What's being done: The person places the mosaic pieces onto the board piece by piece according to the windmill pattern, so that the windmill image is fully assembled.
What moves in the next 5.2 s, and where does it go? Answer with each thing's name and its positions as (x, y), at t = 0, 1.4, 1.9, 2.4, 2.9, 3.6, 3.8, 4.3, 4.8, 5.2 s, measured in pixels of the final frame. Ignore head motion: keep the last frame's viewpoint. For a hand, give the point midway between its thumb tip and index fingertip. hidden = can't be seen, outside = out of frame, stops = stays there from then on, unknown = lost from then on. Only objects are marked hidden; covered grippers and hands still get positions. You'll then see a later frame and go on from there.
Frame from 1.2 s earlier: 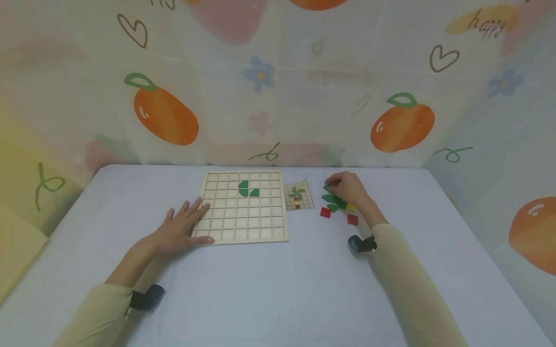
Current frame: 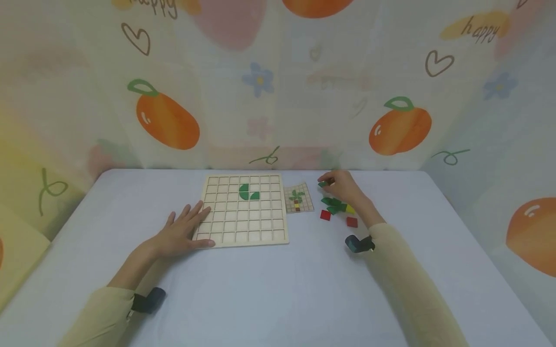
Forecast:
green quarter-circle mosaic piece: (322, 184) (282, 189) (273, 192) (266, 193) stops
right hand: (315, 185) (277, 188) (268, 191) (260, 191) (259, 192) (258, 193) (259, 193) (260, 194) (272, 190) (289, 188)

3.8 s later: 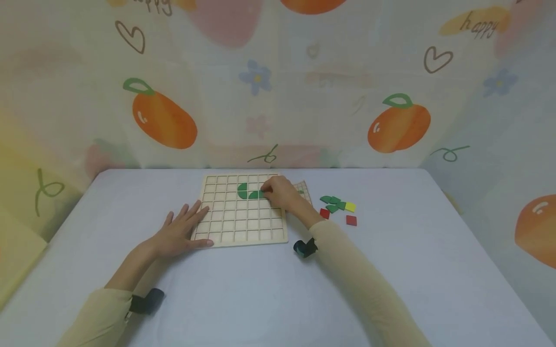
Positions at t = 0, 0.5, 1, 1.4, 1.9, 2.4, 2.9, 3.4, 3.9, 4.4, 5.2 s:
green quarter-circle mosaic piece: (326, 199) (326, 199) (326, 199) (326, 199) (326, 199) (326, 199) (325, 199) (321, 192) (314, 191) (302, 190) (276, 191)
right hand: (257, 192) (258, 194) (271, 189) (288, 186) (310, 192) (317, 199) (318, 199) (314, 193) (307, 191) (295, 191) (268, 190)

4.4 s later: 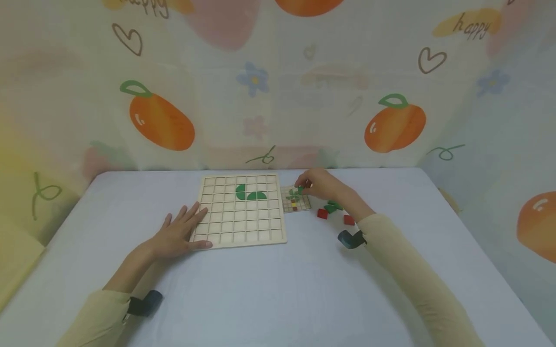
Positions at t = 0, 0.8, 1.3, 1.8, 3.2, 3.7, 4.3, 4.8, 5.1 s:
green quarter-circle mosaic piece: (301, 190) (274, 192) (261, 194) (251, 203) stops
right hand: (294, 191) (267, 190) (256, 194) (244, 201) (245, 199) (270, 192) (298, 193) (320, 196) (325, 200)

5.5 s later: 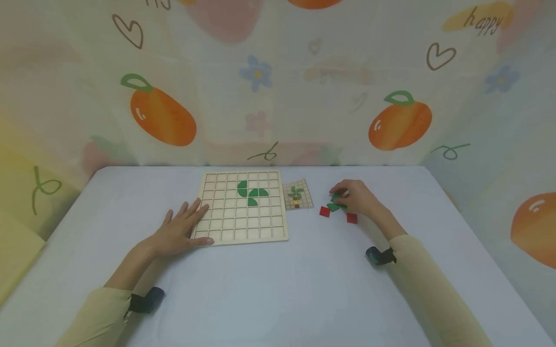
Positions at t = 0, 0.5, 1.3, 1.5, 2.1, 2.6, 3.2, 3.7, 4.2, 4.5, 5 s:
green quarter-circle mosaic piece: (335, 198) (331, 196) (325, 190) (323, 190) (309, 193) (293, 196) (272, 203) (261, 206) (255, 210) stops
right hand: (327, 198) (325, 198) (318, 192) (316, 192) (303, 193) (288, 195) (268, 201) (257, 204) (249, 206) stops

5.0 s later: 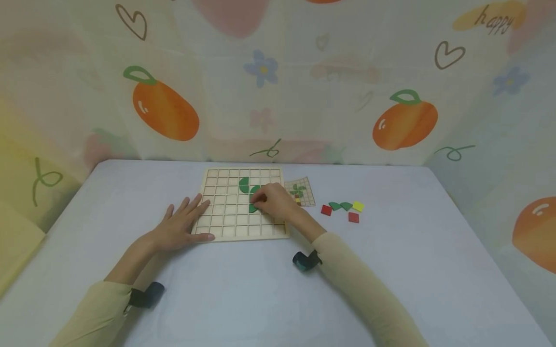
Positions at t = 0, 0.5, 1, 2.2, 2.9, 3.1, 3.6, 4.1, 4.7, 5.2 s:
green quarter-circle mosaic piece: (346, 205) (346, 205) (346, 205) (346, 205) (347, 205) (348, 205) (345, 203) (335, 198) (318, 197) (299, 195)
right hand: (247, 204) (261, 196) (288, 187) (334, 201) (337, 205) (339, 206) (336, 201) (329, 197) (312, 195) (293, 194)

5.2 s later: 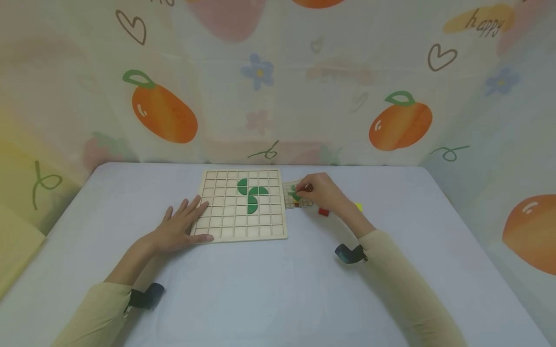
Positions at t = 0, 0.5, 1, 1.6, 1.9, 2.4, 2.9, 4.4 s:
green quarter-circle mosaic piece: (296, 196) (277, 195) (260, 197) (247, 198) (243, 199) stops
right hand: (291, 194) (272, 192) (257, 194) (244, 192) (240, 194) (237, 195) (237, 196) (252, 192)

